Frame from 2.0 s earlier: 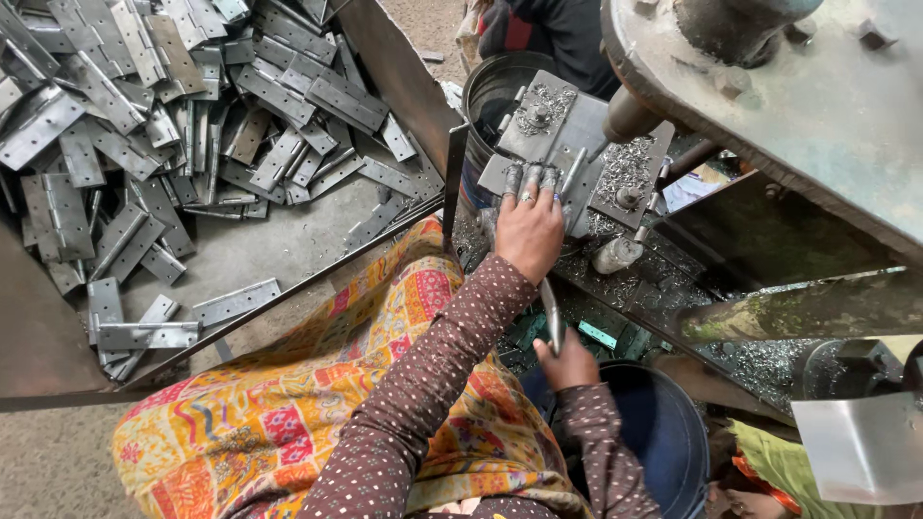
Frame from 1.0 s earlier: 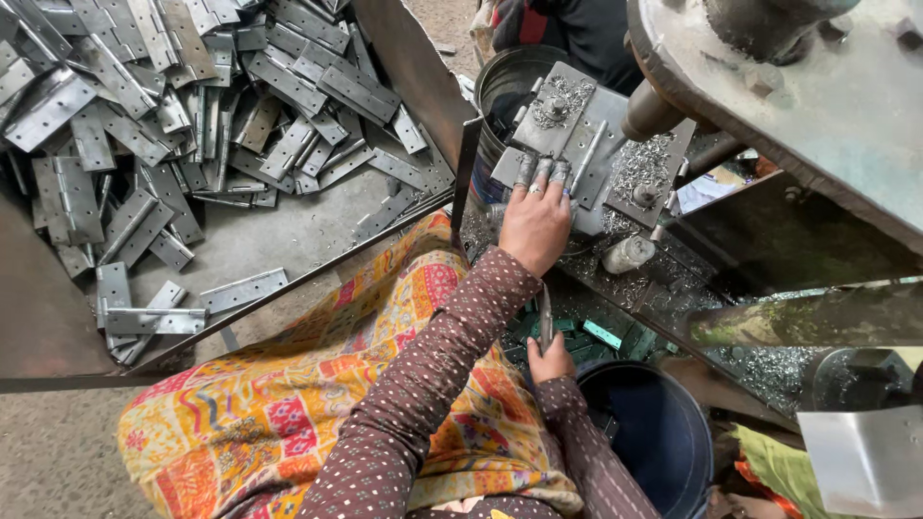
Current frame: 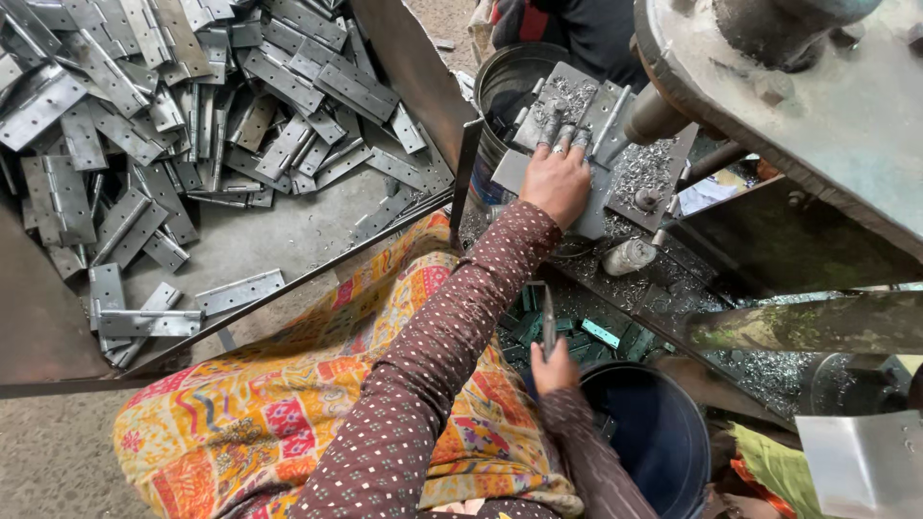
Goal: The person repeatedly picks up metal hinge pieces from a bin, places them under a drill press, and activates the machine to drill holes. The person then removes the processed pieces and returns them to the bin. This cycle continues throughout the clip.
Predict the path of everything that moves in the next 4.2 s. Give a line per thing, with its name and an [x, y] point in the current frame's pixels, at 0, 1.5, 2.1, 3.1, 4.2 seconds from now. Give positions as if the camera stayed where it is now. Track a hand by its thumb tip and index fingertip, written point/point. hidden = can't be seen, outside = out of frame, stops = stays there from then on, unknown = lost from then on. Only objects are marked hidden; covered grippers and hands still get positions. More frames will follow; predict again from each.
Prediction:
metal drill press lever: [547, 317] [554, 288] [566, 308] [560, 307] [545, 315]
steel hinge: [284, 148] [323, 172] [572, 198] [586, 181] [604, 148]
left hand: [579, 177]/[575, 172] [337, 196]/[321, 179] [536, 244]/[535, 187] [569, 222]/[561, 209] [576, 201]/[574, 190]
right hand: [533, 339]/[549, 342] [547, 337]/[568, 343] [549, 343]/[577, 343] [546, 344]/[571, 347] [532, 343]/[549, 344]

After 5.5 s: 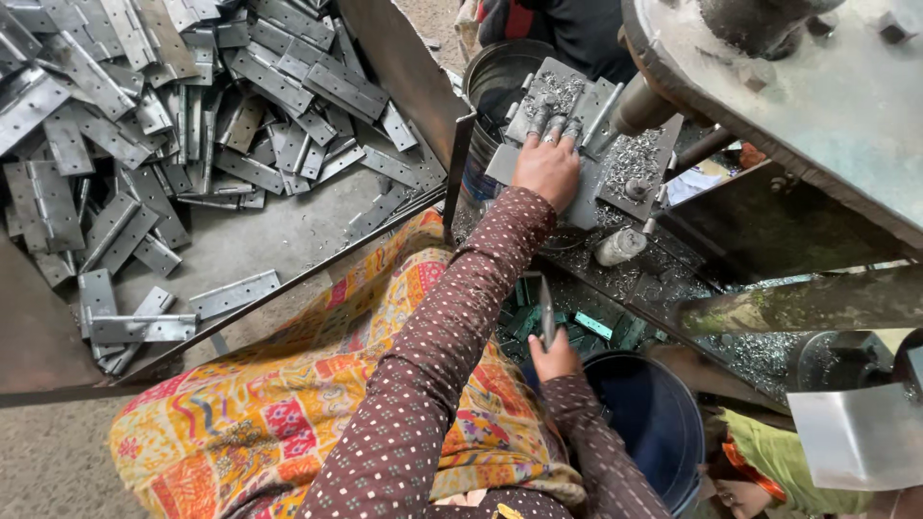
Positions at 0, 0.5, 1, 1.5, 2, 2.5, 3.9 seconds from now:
metal drill press lever: [545, 307] [562, 302] [558, 294] [556, 297] [558, 305] [543, 310] [541, 304]
steel hinge: [594, 118] [578, 221] [595, 150] [568, 173] [572, 194] [576, 174] [590, 130]
left hand: [572, 159]/[564, 166] [567, 259]/[569, 241] [586, 174]/[581, 172] [565, 215]/[543, 183] [578, 242]/[553, 236] [561, 212]/[557, 199] [575, 177]/[571, 172]
right hand: [533, 334]/[550, 335] [542, 331]/[565, 338] [547, 318]/[565, 330] [540, 328]/[563, 341] [540, 329]/[563, 342] [531, 333]/[547, 343] [531, 328]/[548, 326]

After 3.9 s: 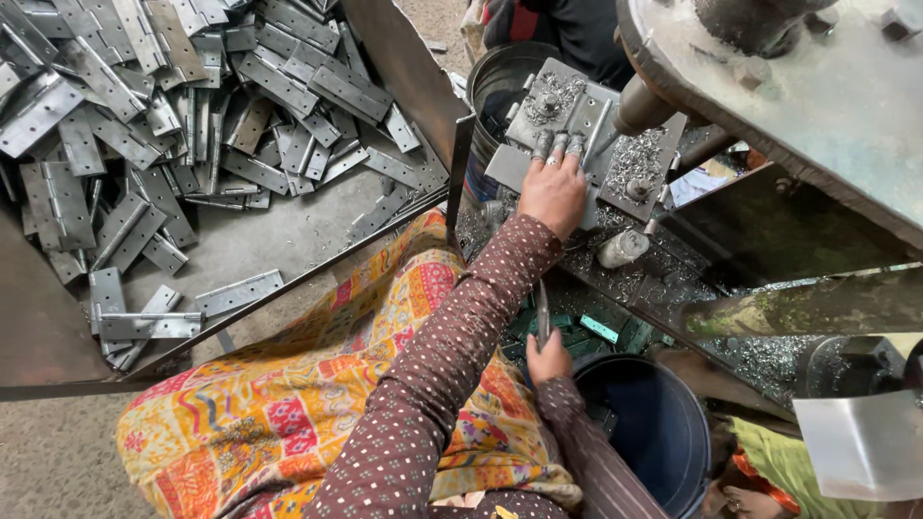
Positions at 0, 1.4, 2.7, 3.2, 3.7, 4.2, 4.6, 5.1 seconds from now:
metal drill press lever: [542, 308] [563, 302] [556, 304] [556, 306] [539, 311] [538, 313] [551, 313] [535, 313]
steel hinge: [297, 153] [281, 149] [566, 192] [570, 203] [579, 179] [574, 154] [580, 161] [587, 139]
left hand: [577, 181]/[573, 176] [319, 170]/[316, 146] [562, 240]/[543, 202] [549, 254]/[540, 227] [555, 226]/[549, 207] [558, 194]/[552, 188] [559, 201]/[555, 193] [562, 196]/[560, 188]
right hand: [531, 332]/[549, 331] [547, 337]/[568, 348] [541, 336]/[564, 342] [540, 335]/[563, 344] [525, 335]/[545, 330] [528, 335]/[545, 332] [536, 342]/[556, 347] [524, 337]/[538, 335]

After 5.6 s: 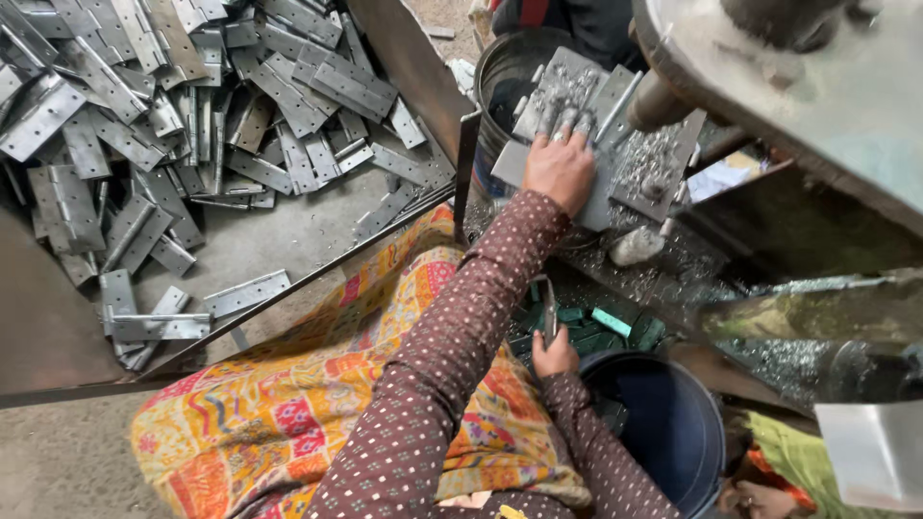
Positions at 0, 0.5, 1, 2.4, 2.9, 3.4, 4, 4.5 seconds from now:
metal drill press lever: [548, 307] [565, 329] [564, 317] [546, 316] [552, 316] [563, 307] [556, 313] [574, 306]
steel hinge: [611, 111] [572, 230] [548, 193] [587, 157] [597, 146] [602, 132] stops
left hand: [579, 168]/[573, 169] [556, 276]/[557, 254] [610, 192]/[603, 199] [571, 196]/[568, 185] [579, 191]/[575, 183] [574, 190]/[571, 183] [488, 204]/[482, 191] [332, 175]/[329, 168]
right hand: [530, 332]/[547, 328] [544, 346]/[566, 352] [547, 343]/[566, 349] [535, 340]/[554, 337] [540, 347]/[566, 341] [547, 355]/[568, 360] [540, 352]/[557, 352] [562, 348]/[585, 356]

